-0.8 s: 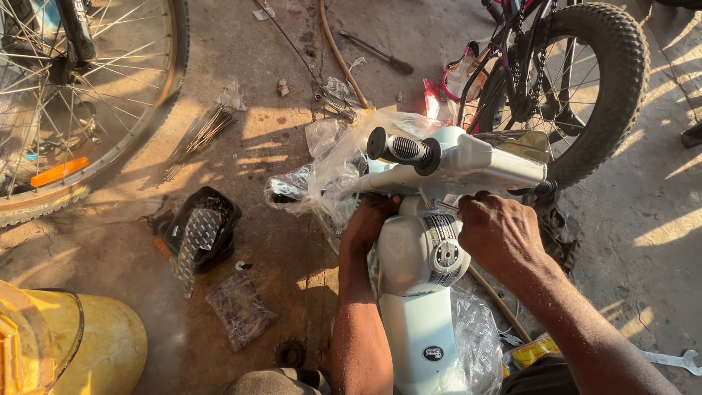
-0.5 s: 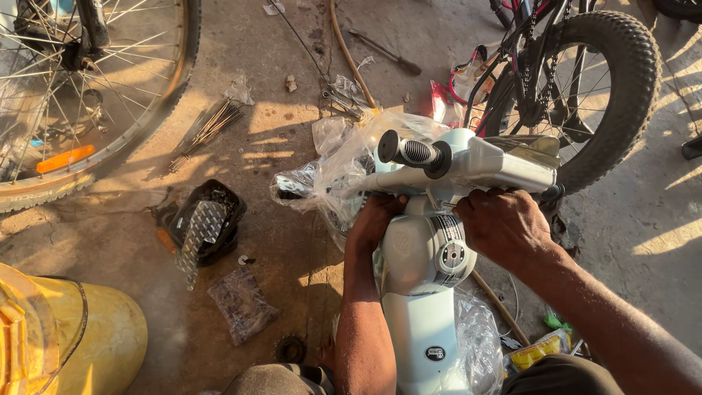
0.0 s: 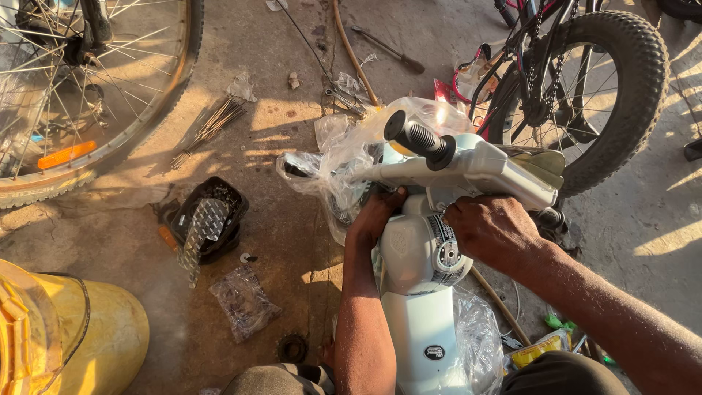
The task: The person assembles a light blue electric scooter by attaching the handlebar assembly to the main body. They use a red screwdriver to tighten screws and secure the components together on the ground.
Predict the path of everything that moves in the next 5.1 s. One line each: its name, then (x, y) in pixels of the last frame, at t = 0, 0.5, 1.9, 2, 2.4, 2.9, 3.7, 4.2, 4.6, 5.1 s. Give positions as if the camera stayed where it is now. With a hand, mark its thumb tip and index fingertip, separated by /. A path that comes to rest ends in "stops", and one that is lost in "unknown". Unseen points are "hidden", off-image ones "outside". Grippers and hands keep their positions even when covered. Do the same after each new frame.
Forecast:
light blue scooter handlebar assembly: (469, 165) (466, 163) (449, 146) (450, 145) (439, 149) (439, 144) (444, 143) (441, 148) (444, 152) (443, 155)
small thin metal wrench: (439, 213) (455, 208) (447, 188) (456, 193) (448, 189) (447, 190) (445, 193) (441, 199) (459, 198) (461, 193)
left hand: (404, 188)/(403, 191) (403, 193)/(407, 203) (403, 182)/(404, 187) (403, 182)/(403, 190) (399, 191)/(400, 187) (391, 189)/(392, 205) (394, 185)/(399, 193) (395, 186)/(399, 193) (395, 189)/(400, 192) (396, 191)/(399, 202)
right hand: (459, 228)/(457, 219) (466, 200)/(468, 204) (461, 194)/(458, 188) (463, 195)/(459, 185) (457, 195)/(452, 189) (459, 190)/(453, 185) (456, 194)/(448, 188) (448, 198)/(446, 190) (460, 195)/(469, 186) (480, 195)/(485, 187)

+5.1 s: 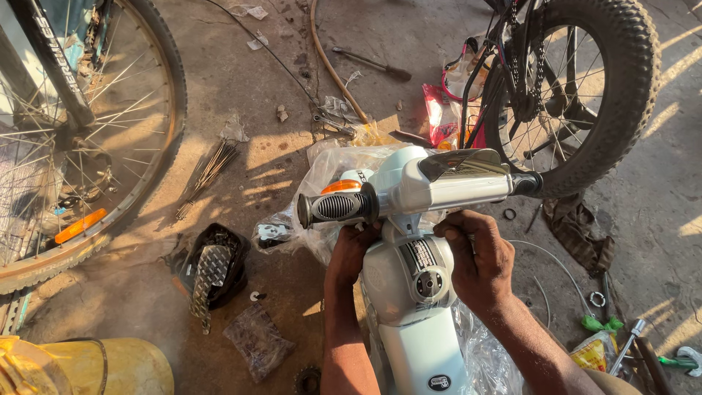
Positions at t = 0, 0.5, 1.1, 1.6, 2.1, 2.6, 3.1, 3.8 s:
light blue scooter handlebar assembly: (415, 185) (413, 178) (412, 179) (406, 179) (391, 212) (392, 213) (389, 209) (386, 210)
small thin metal wrench: (430, 228) (417, 247) (402, 269) (445, 168) (435, 220) (442, 212) (440, 197) (438, 203)
left hand: (378, 224)/(385, 232) (376, 238)/(379, 241) (375, 231)/(381, 238) (369, 228)/(377, 233) (361, 235)/(364, 229) (352, 238)/(353, 232) stops
right hand: (450, 227)/(453, 220) (348, 242)/(351, 243) (363, 263)/(380, 261) (447, 182)/(460, 172) (432, 216)/(445, 207) (444, 227)/(456, 211) (440, 210)/(452, 193) (441, 216)/(450, 200)

